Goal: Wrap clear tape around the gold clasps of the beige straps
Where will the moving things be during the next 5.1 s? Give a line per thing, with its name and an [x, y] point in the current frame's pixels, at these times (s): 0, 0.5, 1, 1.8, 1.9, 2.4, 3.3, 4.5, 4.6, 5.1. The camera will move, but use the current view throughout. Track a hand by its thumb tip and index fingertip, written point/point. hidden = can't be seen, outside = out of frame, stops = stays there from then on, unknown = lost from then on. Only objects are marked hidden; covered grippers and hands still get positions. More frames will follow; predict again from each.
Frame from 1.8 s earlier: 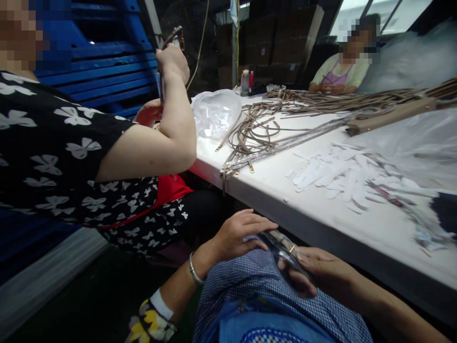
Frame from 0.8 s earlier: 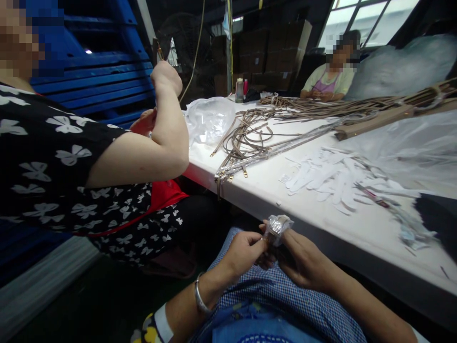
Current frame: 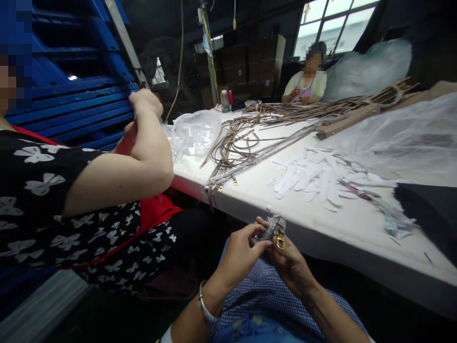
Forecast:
plastic-wrapped beige strap with gold clasps: [276, 232] [274, 239] [275, 236] [266, 206] [265, 207] [261, 205] [288, 204] [321, 203] [321, 204] [313, 210]
white paper strip: hidden hidden hidden hidden [313, 173] [320, 157] [315, 214] [320, 233] [321, 236] [313, 243]
left hand: [271, 243]/[271, 231] [276, 248]/[277, 238] [277, 246]/[274, 242] [263, 212]/[262, 217] [260, 211]/[258, 216] [258, 208]/[256, 212] [287, 206]/[286, 207] [308, 208]/[310, 203] [309, 209]/[312, 203] [301, 215]/[309, 198]
right hand: [273, 239]/[264, 221] [270, 247]/[264, 228] [272, 243]/[263, 229] [319, 190]/[309, 181] [318, 182]/[305, 177] [324, 164]/[317, 167] [319, 218]/[310, 216] [322, 210]/[309, 205] [321, 211]/[309, 206] [313, 220]/[308, 212]

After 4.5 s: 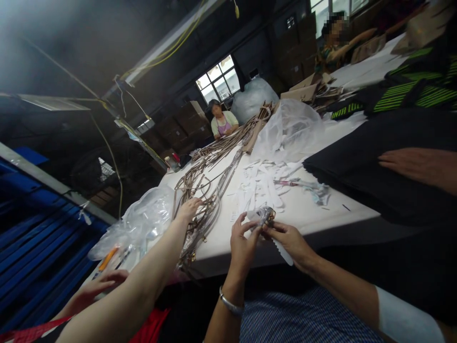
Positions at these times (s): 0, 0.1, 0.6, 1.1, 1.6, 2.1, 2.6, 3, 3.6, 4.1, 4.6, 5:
plastic-wrapped beige strap with gold clasps: [264, 218] [264, 219] [263, 227] [263, 227] [261, 227] [260, 225] [259, 226] [258, 226] [258, 227] [255, 227] [256, 218] [266, 185]
white paper strip: [278, 246] [280, 248] [280, 260] [277, 247] [273, 235] [268, 234] [266, 232] [265, 224] [265, 229] [256, 220] [259, 214] [266, 174]
left hand: [259, 228]/[259, 222] [260, 229]/[260, 222] [261, 237]/[256, 219] [265, 238]/[263, 226] [266, 237]/[262, 226] [263, 237]/[259, 226] [264, 237]/[260, 231] [264, 237]/[261, 232] [263, 238]/[261, 230] [263, 237]/[264, 224] [252, 228]/[252, 216] [247, 204]/[247, 196]
right hand: [263, 227]/[259, 225] [263, 228]/[259, 226] [265, 240]/[262, 231] [276, 249]/[280, 236] [277, 238]/[268, 238] [265, 231]/[271, 241] [260, 227]/[267, 233] [265, 228]/[260, 222] [259, 227]/[261, 228] [248, 212]/[251, 214] [261, 220]/[253, 210] [271, 177]/[279, 179]

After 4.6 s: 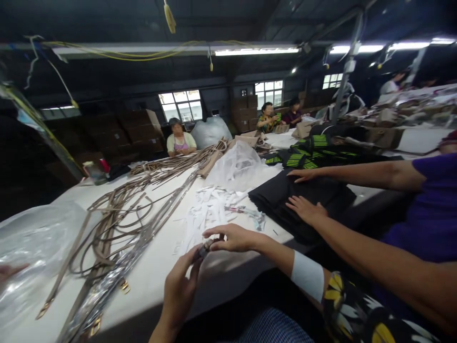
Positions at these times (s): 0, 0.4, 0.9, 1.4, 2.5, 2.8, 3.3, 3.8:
plastic-wrapped beige strap with gold clasps: [206, 249] [220, 211] hidden hidden hidden hidden hidden hidden
white paper strip: [209, 243] [221, 201] hidden hidden hidden hidden hidden hidden
plastic-wrapped beige strap with gold clasps: hidden hidden [140, 234] [140, 234] [140, 234] [140, 234] [127, 245] [157, 288]
left hand: [199, 261]/[200, 247] [199, 232]/[199, 223] [128, 267]/[129, 257] [116, 283]/[114, 268] [120, 269]/[115, 277] [97, 272]/[100, 268] [105, 302]/[92, 317] [157, 310]/[163, 319]
right hand: [211, 250]/[203, 239] [226, 204]/[232, 206] [234, 210]/[232, 206] [200, 269]/[198, 267] [180, 308]/[176, 310] [171, 312]/[167, 310] [168, 304]/[166, 301] [155, 279]/[151, 282]

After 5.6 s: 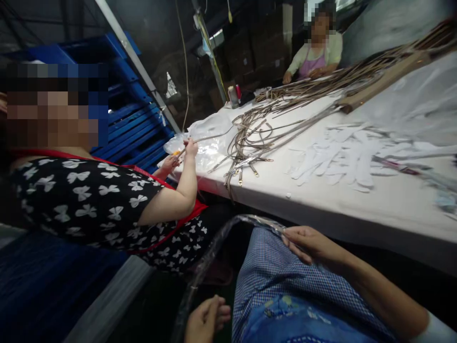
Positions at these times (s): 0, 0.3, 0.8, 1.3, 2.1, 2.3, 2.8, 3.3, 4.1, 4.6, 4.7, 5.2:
plastic-wrapped beige strap with gold clasps: [239, 219] [258, 264] [272, 260] [273, 260] [278, 234] [286, 215] [270, 233] [276, 226] [263, 243] [274, 246] [277, 239] [271, 219]
left hand: [218, 286]/[226, 298] [253, 264]/[261, 247] [260, 253]/[269, 243] [257, 250]/[267, 242] [268, 259]/[275, 267] [272, 256]/[278, 260] [249, 242]/[258, 257] [257, 256]/[264, 274] [238, 230]/[238, 229] [265, 244]/[272, 238] [262, 239]/[269, 237] [257, 241]/[268, 253]
right hand: [282, 229]/[285, 246] [257, 255]/[261, 275] [272, 263]/[271, 272] [273, 258]/[271, 275] [291, 233]/[277, 224] [300, 200]/[290, 189] [282, 236]/[268, 227] [281, 212]/[279, 200] [275, 249]/[281, 263] [278, 242]/[281, 267] [281, 235]/[271, 248] [273, 229]/[260, 213]

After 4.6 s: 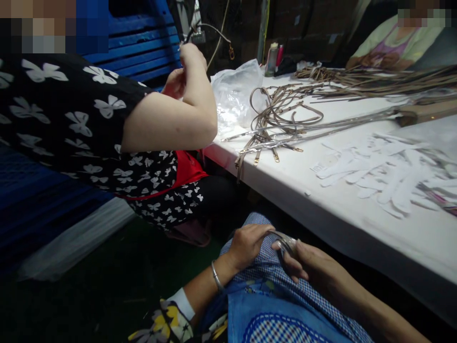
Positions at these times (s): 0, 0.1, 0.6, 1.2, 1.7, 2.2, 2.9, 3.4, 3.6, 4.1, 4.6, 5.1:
plastic-wrapped beige strap with gold clasps: [281, 241] [289, 236] [290, 214] [273, 239] [307, 205] [281, 224] [310, 205] [281, 222] [280, 225] [277, 243] [291, 249] [359, 241]
left hand: [268, 234]/[276, 230] [267, 229]/[274, 229] [270, 232]/[275, 247] [259, 239]/[267, 227] [273, 233]/[279, 242] [262, 218]/[261, 235] [276, 231]/[282, 235] [272, 226]/[277, 244] [269, 231]/[272, 247] [255, 237]/[256, 242] [271, 237]/[282, 225] [320, 234]/[325, 234]
right hand: [295, 242]/[289, 266] [306, 238]/[283, 245] [287, 224]/[278, 204] [276, 232]/[269, 244] [320, 212]/[298, 193] [278, 241]/[273, 238] [322, 214]/[299, 192] [282, 245]/[270, 221] [283, 240]/[274, 235] [279, 257]/[279, 261] [294, 257]/[292, 269] [403, 258]/[363, 232]

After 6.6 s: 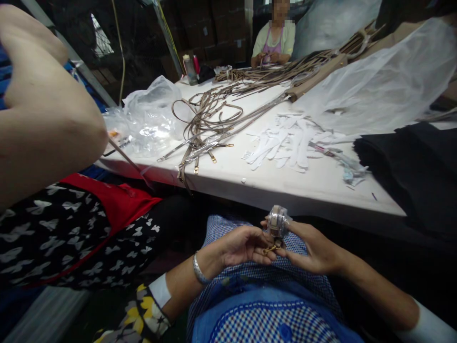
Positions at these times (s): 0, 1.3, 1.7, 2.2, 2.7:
plastic-wrapped beige strap with gold clasps: [277, 224] [264, 242] [260, 244] [300, 216] [275, 230]
left hand: [266, 241]/[279, 246] [257, 223]/[273, 217] [259, 224]/[271, 218] [266, 238]/[274, 245] [271, 241]/[269, 262]
right hand: [284, 249]/[266, 223] [272, 250]/[258, 248] [261, 259]/[254, 269] [306, 229]/[295, 206] [276, 256]/[261, 226]

